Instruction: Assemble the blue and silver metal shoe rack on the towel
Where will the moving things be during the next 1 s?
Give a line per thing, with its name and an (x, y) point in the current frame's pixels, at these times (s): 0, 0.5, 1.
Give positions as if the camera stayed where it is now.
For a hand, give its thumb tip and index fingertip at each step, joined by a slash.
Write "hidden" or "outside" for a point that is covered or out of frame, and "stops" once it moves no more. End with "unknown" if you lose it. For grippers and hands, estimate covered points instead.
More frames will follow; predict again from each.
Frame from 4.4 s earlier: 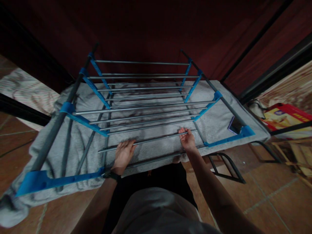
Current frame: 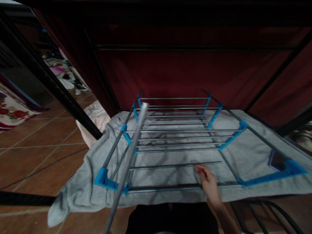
right hand: (200, 171)/(196, 168) (211, 169)/(210, 165) (228, 167)/(229, 167)

